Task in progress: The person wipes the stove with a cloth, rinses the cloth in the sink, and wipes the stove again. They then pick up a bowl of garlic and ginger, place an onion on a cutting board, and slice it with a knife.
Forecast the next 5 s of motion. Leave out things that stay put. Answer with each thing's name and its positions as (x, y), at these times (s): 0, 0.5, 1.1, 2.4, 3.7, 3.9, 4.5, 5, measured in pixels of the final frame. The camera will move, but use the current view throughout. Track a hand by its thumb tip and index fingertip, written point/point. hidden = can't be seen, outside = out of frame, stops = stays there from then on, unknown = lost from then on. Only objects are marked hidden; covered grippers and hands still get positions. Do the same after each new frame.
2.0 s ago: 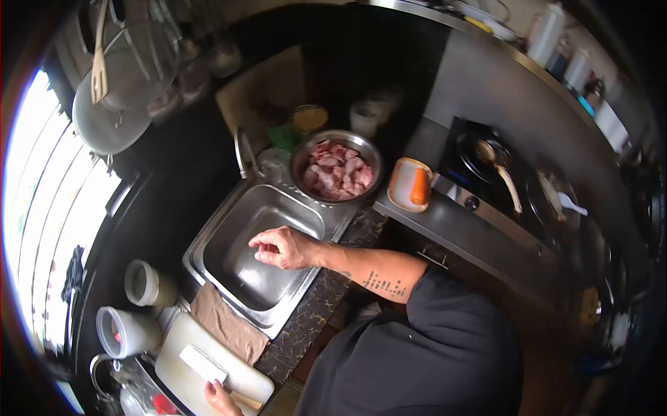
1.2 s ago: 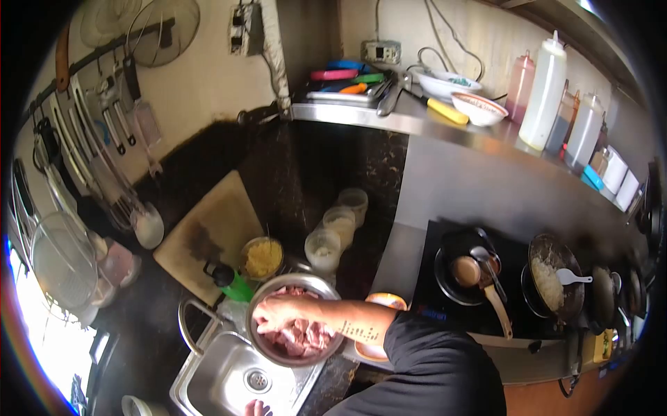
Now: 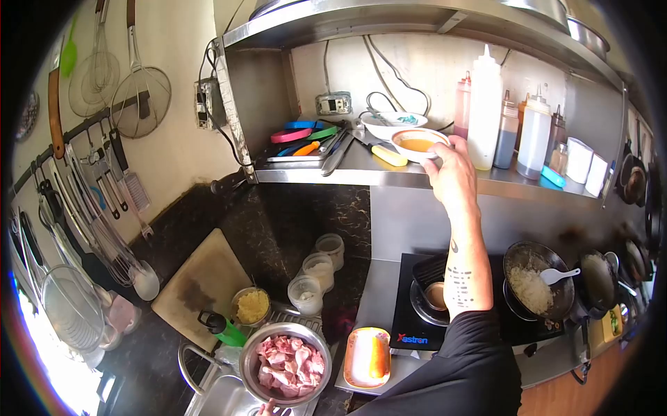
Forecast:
rectangular dish with a carrot: (368, 358) (368, 358) (368, 358) (367, 356) (462, 376) stops
red and navy striped cloth: (339, 324) (339, 324) (339, 324) (339, 324) (339, 324) (335, 323) (340, 336) (357, 281)
left hand: (272, 396)/(274, 391) (270, 396)/(273, 391) (274, 401)/(273, 395) (350, 378)/(339, 372) (339, 405)/(340, 401) (321, 391)/(319, 381) (333, 320)/(333, 317) (384, 313)/(379, 299)
right hand: (428, 164)/(434, 150) (429, 150)/(436, 140) (427, 158)/(428, 144) (387, 373)/(389, 364) (347, 324)/(346, 320) (343, 318)/(344, 316) (354, 318)/(345, 319) (366, 326)/(365, 307)

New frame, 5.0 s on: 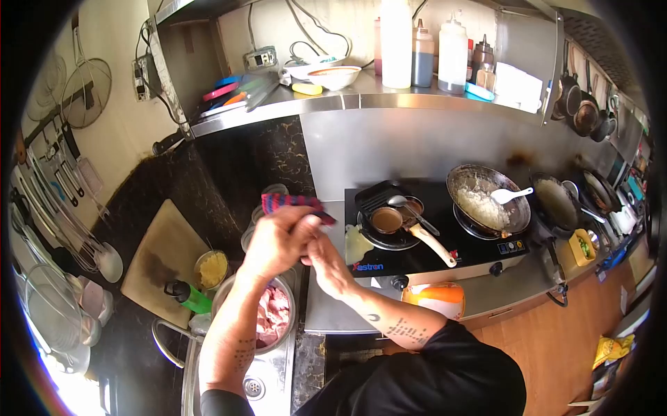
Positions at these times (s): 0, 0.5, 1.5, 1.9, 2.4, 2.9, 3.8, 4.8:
red and navy striped cloth: (295, 208) (361, 183) (353, 116) (375, 203) (359, 286) (353, 268) (347, 263) (337, 263)
left hand: (316, 221)/(311, 211) (333, 235)/(304, 189) (310, 348)/(303, 330) (313, 336)/(318, 322) (325, 295)/(328, 295) (320, 259)/(334, 257) (314, 239)/(317, 236) (338, 262)/(335, 258)
right hand: (307, 245)/(304, 229) (373, 167)/(368, 159) (334, 109)/(342, 89) (366, 203)/(364, 192) (362, 278)/(385, 254) (344, 266)/(369, 248) (366, 248)/(371, 246) (346, 266)/(339, 249)

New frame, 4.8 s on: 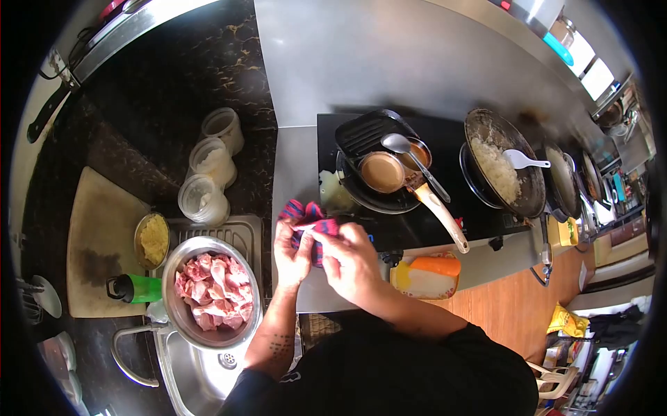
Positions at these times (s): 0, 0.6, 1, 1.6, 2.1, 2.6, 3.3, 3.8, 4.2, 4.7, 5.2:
red and navy striped cloth: (308, 227) (321, 218) (324, 209) (306, 175) (307, 184) (322, 187) (320, 185) (320, 190) (319, 185) (320, 201) (326, 212)
left hand: (312, 233)/(307, 227) (322, 197)/(305, 191) (312, 200)/(312, 206) (303, 179)/(320, 167) (296, 191)/(315, 180) (325, 172)/(321, 162) (340, 171)/(335, 166) (335, 170)/(330, 169) (337, 191)/(340, 168) (343, 216)/(355, 194) (339, 231)/(351, 219)
right hand: (328, 255)/(317, 233) (332, 224)/(346, 214) (331, 217)/(336, 201) (308, 186)/(319, 159) (319, 194)/(310, 177) (326, 203)/(334, 172) (405, 273)/(406, 252) (387, 246)/(395, 226) (380, 254)/(390, 227) stops

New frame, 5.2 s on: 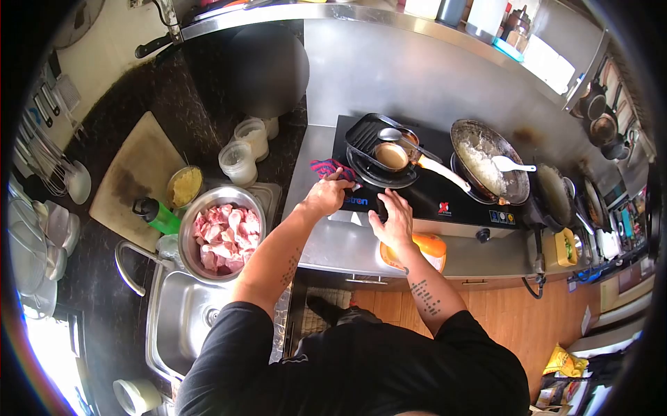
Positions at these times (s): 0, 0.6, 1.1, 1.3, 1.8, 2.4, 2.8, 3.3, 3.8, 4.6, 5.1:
red and navy striped cloth: (333, 174) (324, 195) (342, 187) (342, 202) (327, 175) (317, 179) (317, 183) (322, 205) (312, 221) (228, 316) (197, 334)
left hand: (341, 190)/(352, 184) (318, 199)/(334, 192) (324, 173)/(335, 160) (321, 196)/(332, 185) (307, 173)/(313, 162) (310, 176)/(305, 165) (312, 190)/(305, 176) (303, 213)/(305, 208) (302, 235)/(304, 230) (217, 319)/(210, 303) (183, 332)/(184, 331)
right hand: (372, 213)/(382, 194) (375, 201)/(380, 185) (368, 191)/(369, 179) (348, 207)/(364, 192) (321, 176)/(337, 154) (310, 161)/(314, 158) (320, 181)/(319, 172) (324, 204)/(323, 189) (309, 217)/(313, 194) (229, 305)/(221, 292) (173, 300)/(165, 274)

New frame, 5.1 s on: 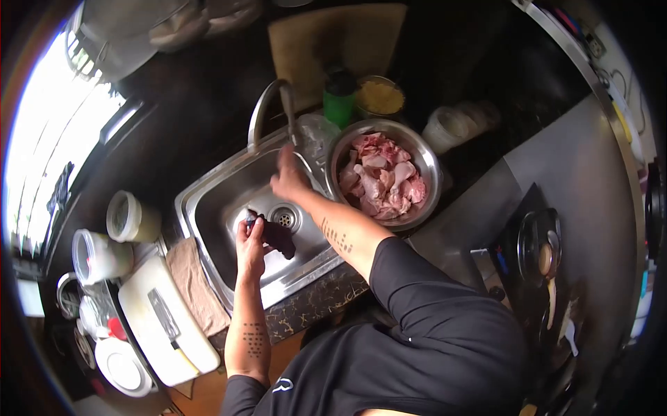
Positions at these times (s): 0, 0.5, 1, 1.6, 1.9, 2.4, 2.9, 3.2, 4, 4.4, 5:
red and navy striped cloth: (271, 233) (292, 192) (289, 176) (288, 189) (288, 189) (288, 189) (288, 189) (288, 189) (281, 200) (275, 200) (282, 201)
left hand: (261, 220)/(258, 218) (265, 170)/(272, 173) (271, 178)/(260, 185) (270, 166)/(275, 178) (280, 163)/(277, 167) (274, 156)/(266, 166) (252, 167)/(265, 167) (259, 186)/(259, 186) (267, 185)/(257, 185) (269, 194)/(261, 196) (274, 193)/(275, 192)
right hand: (273, 178)/(287, 148) (242, 169)/(250, 170) (246, 161)/(241, 158) (294, 184)/(300, 189) (290, 223)/(296, 226) (291, 213)/(294, 214) (267, 190)/(256, 174) (264, 184)/(254, 184) (254, 182)/(262, 180) (251, 175)/(260, 172) (254, 178)/(253, 173)

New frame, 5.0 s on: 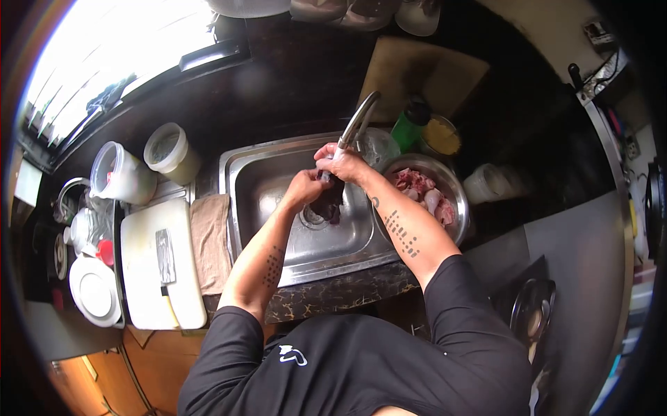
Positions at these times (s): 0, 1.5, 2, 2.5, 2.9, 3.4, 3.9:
red and navy striped cloth: (328, 196) (330, 190) (326, 182) (307, 177) (326, 170) (325, 171) (295, 179)
left hand: (330, 185)/(330, 184) (333, 166)/(327, 156) (330, 161)/(325, 156) (311, 179)/(315, 172) (330, 166)/(331, 163) (337, 191)/(337, 154) (338, 194)/(343, 181)
right hand: (318, 164)/(317, 160) (324, 162)/(327, 156) (321, 178)/(324, 143) (317, 154)/(321, 158) (321, 177)/(325, 159) (323, 164)/(326, 168) (311, 168)/(318, 175)

